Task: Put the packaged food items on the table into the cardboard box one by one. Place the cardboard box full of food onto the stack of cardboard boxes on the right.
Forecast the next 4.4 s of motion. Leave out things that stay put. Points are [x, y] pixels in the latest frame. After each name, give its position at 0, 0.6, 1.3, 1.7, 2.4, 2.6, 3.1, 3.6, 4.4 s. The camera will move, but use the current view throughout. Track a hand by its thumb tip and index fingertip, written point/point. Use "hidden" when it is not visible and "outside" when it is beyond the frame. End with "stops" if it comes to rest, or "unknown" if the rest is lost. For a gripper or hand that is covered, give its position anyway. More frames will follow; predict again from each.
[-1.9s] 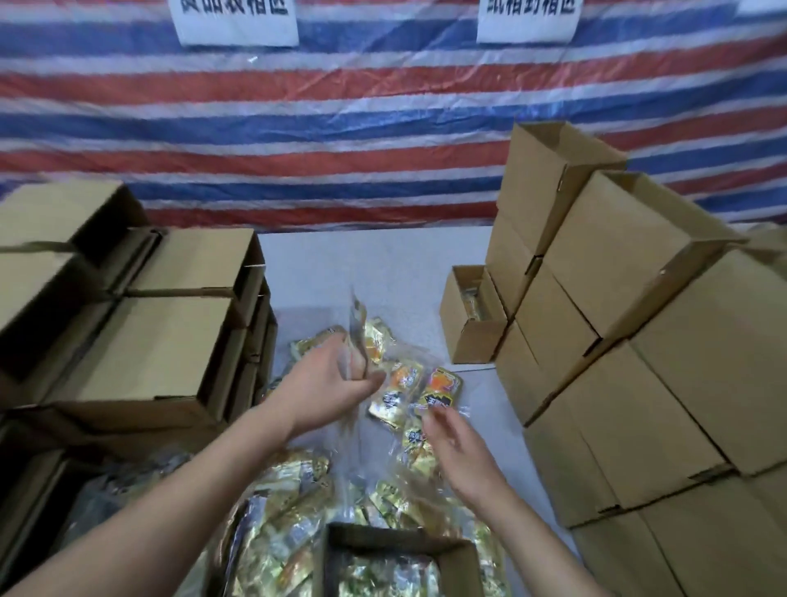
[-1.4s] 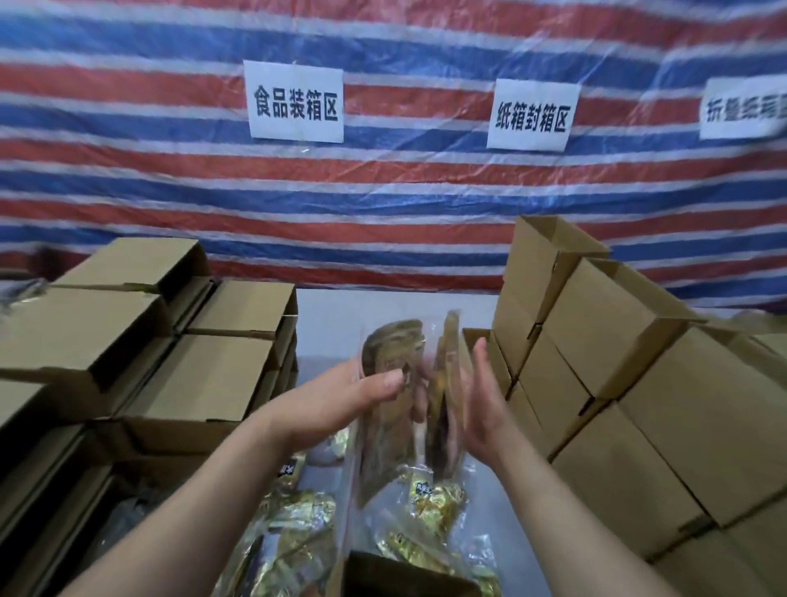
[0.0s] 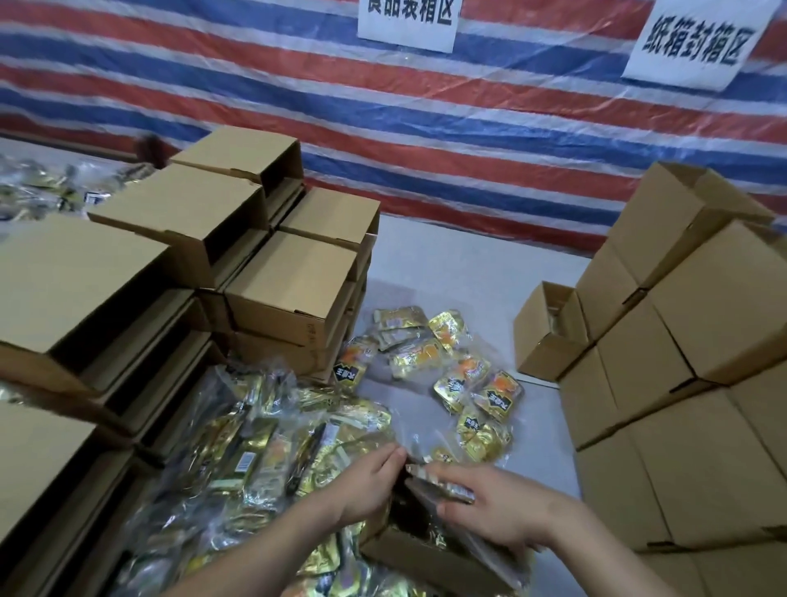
small cardboard box: [440, 544] [442, 537] [444, 534] [446, 536] [487, 483] [532, 431] [560, 407] [547, 394] [568, 386]
clear bag of gold snack packets: [453, 515] [415, 522] [421, 525] [427, 528] [488, 472] [543, 429] [572, 400] [559, 384] hidden
left hand: [407, 447]/[414, 470] [402, 455]/[410, 472] [402, 457]/[411, 477] [400, 457]/[410, 479] [454, 399]/[427, 388] [548, 416]/[490, 402] [555, 414]/[550, 415] [550, 392]/[543, 398] [508, 356]/[513, 362]
right hand: [433, 506]/[413, 463] [394, 529]/[394, 495] [428, 499]/[434, 533] [441, 487]/[442, 506] [514, 457]/[520, 471] [577, 428]/[573, 435] [597, 424]/[600, 414] [585, 405]/[602, 381] [540, 375]/[547, 371]

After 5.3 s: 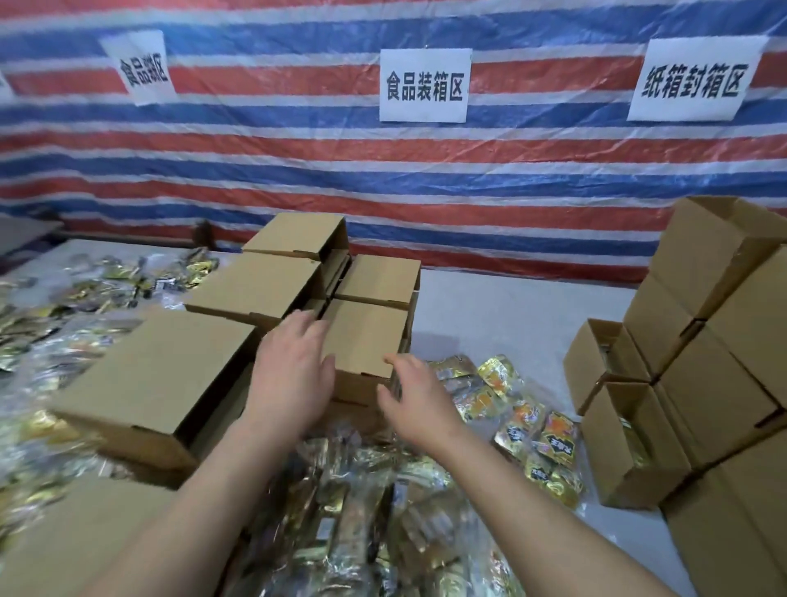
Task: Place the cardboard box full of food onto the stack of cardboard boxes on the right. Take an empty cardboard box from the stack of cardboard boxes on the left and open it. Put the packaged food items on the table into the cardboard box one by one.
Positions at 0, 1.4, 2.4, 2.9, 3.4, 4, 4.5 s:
small cardboard box: [160, 388] outside outside outside stops
clear bag of gold snack packets: hidden hidden [560, 528] [559, 549] [580, 486] [614, 356] [609, 483]
left hand: [332, 351]/[323, 320] [494, 530]/[485, 527] [539, 491]/[530, 483] [524, 551]/[577, 522] [575, 507]/[573, 466] [617, 358]/[613, 371] [516, 490]/[510, 463]
right hand: [376, 380]/[383, 350] [546, 555]/[545, 554] [557, 580]/[553, 575] [614, 540]/[604, 548] [630, 503]/[625, 503] [631, 354]/[580, 352] [597, 524]/[573, 447]

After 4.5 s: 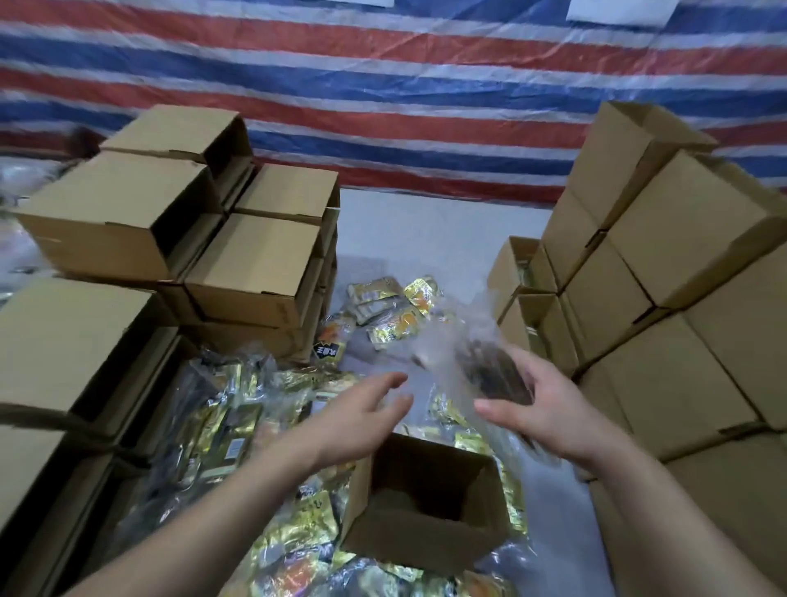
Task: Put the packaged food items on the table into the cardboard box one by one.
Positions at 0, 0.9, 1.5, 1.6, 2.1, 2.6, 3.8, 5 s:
clear bag of gold snack packets: [489, 375] [403, 506] [413, 507] [413, 507] [413, 507] [413, 507] [413, 507] hidden
clear bag of gold snack packets: hidden [351, 423] [351, 423] [351, 423] [351, 423] [374, 410] [519, 358] [400, 492]
left hand: [412, 392]/[412, 370] [377, 450]/[386, 428] [380, 453]/[389, 431] [384, 453]/[393, 432] [349, 454]/[372, 393] [378, 434]/[364, 401] [405, 436]/[395, 395] [370, 437]/[382, 456]
right hand: [473, 412]/[463, 347] [409, 488]/[419, 511] [432, 434]/[431, 453] [436, 420]/[436, 441] [451, 414]/[450, 439] [459, 413]/[454, 437] [498, 384]/[482, 350] [402, 500]/[394, 492]

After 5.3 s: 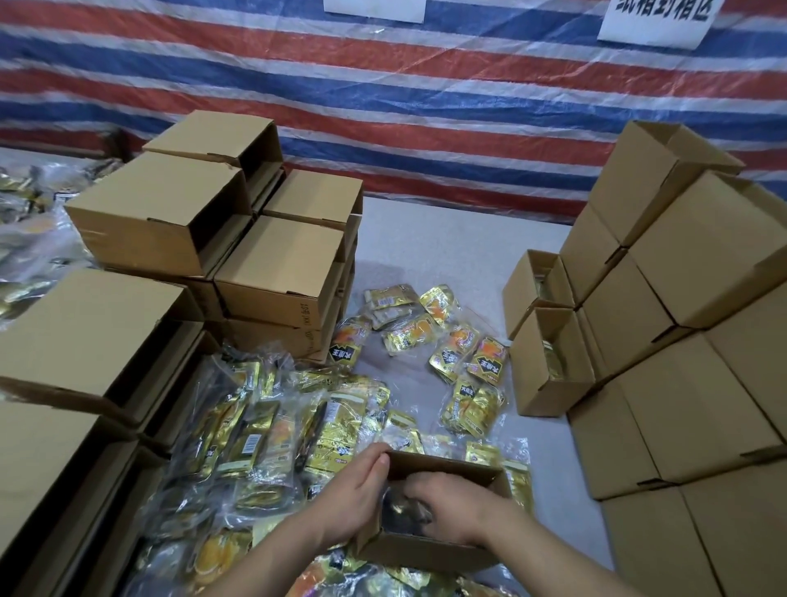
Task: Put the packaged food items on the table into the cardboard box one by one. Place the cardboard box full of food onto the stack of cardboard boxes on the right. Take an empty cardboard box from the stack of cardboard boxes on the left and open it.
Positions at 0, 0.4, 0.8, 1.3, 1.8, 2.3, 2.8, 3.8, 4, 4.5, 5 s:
small cardboard box: [430, 515] [435, 514] [441, 513] [444, 514] [463, 508] [589, 448] [609, 432] [582, 437] stops
small cardboard box: [159, 213] [159, 213] [159, 213] [159, 213] [159, 213] [159, 213] [159, 213] [159, 213] [159, 213] [152, 208] [176, 209]
clear bag of gold snack packets: [403, 511] [411, 506] [408, 505] [431, 510] [441, 502] [569, 449] [580, 439] [584, 447] stops
left hand: [387, 451]/[400, 459] [391, 451]/[402, 460] [390, 452]/[404, 456] [389, 452]/[403, 455] [406, 436]/[419, 435] [572, 458]/[554, 484] [571, 444]/[561, 464] [393, 383]/[389, 402] [359, 396]/[359, 412] [222, 214]/[179, 169] [173, 190]/[177, 173]
right hand: [411, 525]/[391, 503] [418, 492]/[436, 518] [424, 486]/[425, 514] [443, 458]/[439, 462] [470, 468]/[474, 475] [611, 458]/[609, 471] [615, 463]/[612, 455] [453, 389]/[456, 408] [413, 411]/[403, 404] [277, 251]/[291, 220] [309, 214]/[311, 191]

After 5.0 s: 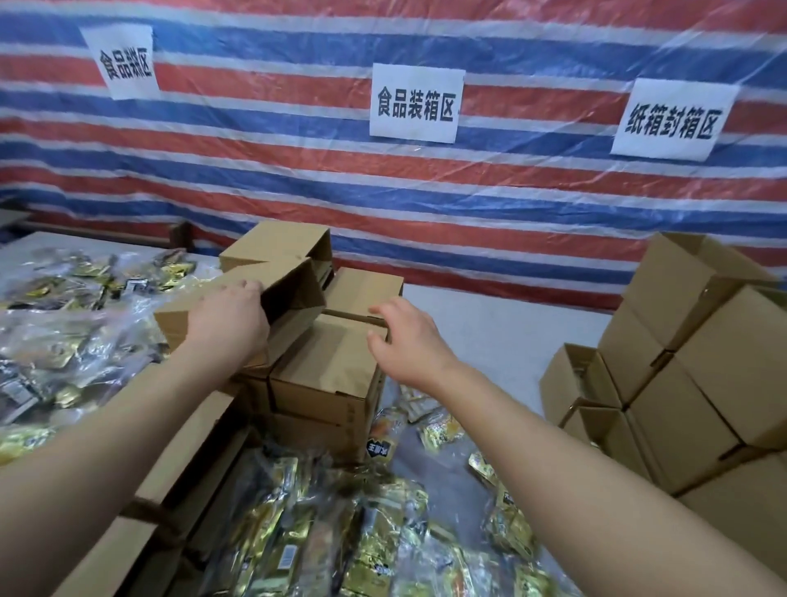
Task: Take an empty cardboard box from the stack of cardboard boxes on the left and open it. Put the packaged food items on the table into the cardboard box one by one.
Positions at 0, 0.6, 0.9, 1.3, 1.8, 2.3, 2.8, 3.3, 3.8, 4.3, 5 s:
small cardboard box: [246, 314] [481, 456] outside outside [495, 596] [489, 593] [489, 592] outside outside [483, 594] [489, 593]
clear bag of gold snack packets: hidden outside outside outside outside outside outside [493, 472] [578, 489] [493, 588] [459, 583]
left hand: [251, 305]/[254, 288] [446, 391]/[461, 395] [453, 536]/[462, 545] [447, 556]/[453, 557] [396, 562]/[396, 542] outside outside [469, 401]/[488, 411] [512, 431]/[509, 427] [440, 515]/[438, 495] [441, 521]/[437, 498]
right hand: [369, 329]/[370, 305] [507, 408]/[520, 415] [520, 562]/[530, 568] [512, 581]/[512, 576] [529, 567]/[544, 576] [519, 558]/[520, 549] [503, 545]/[511, 515] [485, 437]/[445, 409] [555, 500]/[535, 456] outside/[471, 547] [469, 562]/[464, 580]

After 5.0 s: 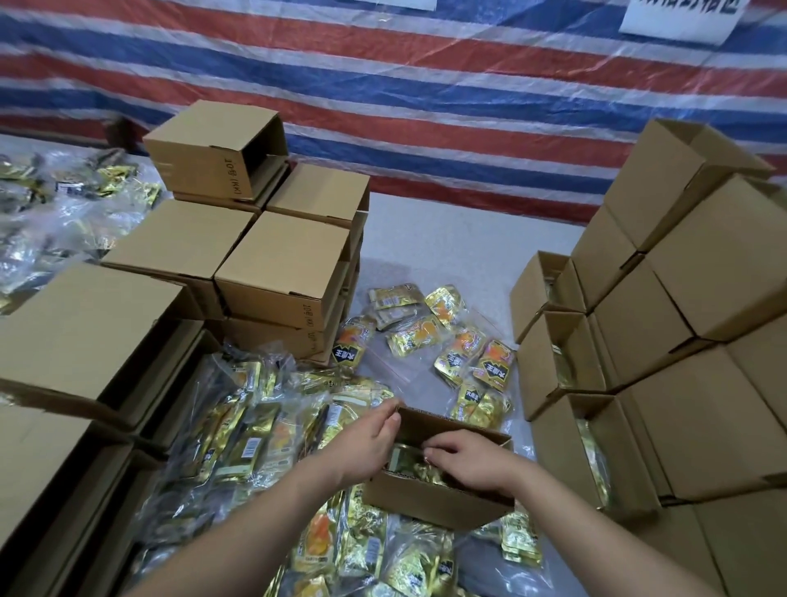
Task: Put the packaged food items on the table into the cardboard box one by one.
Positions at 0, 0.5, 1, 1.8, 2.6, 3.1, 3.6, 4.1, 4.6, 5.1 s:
clear bag of gold snack packets: [414, 464] [407, 459] [413, 457] [433, 459] [433, 459] [433, 459] [433, 459] [433, 459] hidden hidden
clear bag of gold snack packets: [280, 446] [280, 446] [280, 446] [280, 446] [276, 446] [279, 439] [390, 302] [501, 341] [469, 452] [422, 455]
left hand: [398, 412]/[397, 394] [395, 412]/[393, 396] [390, 408]/[388, 393] [285, 413]/[277, 391] [309, 458]/[271, 414] [295, 429]/[274, 428] [387, 267]/[413, 284] [487, 310]/[495, 296] [400, 416]/[408, 392] [395, 415]/[404, 393]
right hand: [423, 446]/[419, 461] [426, 452]/[434, 474] [449, 426]/[444, 415] [434, 425]/[434, 421] [430, 428]/[435, 423] [428, 421]/[434, 400] [399, 274]/[377, 285] [478, 317]/[466, 305] [444, 456]/[447, 450] [416, 474]/[412, 438]

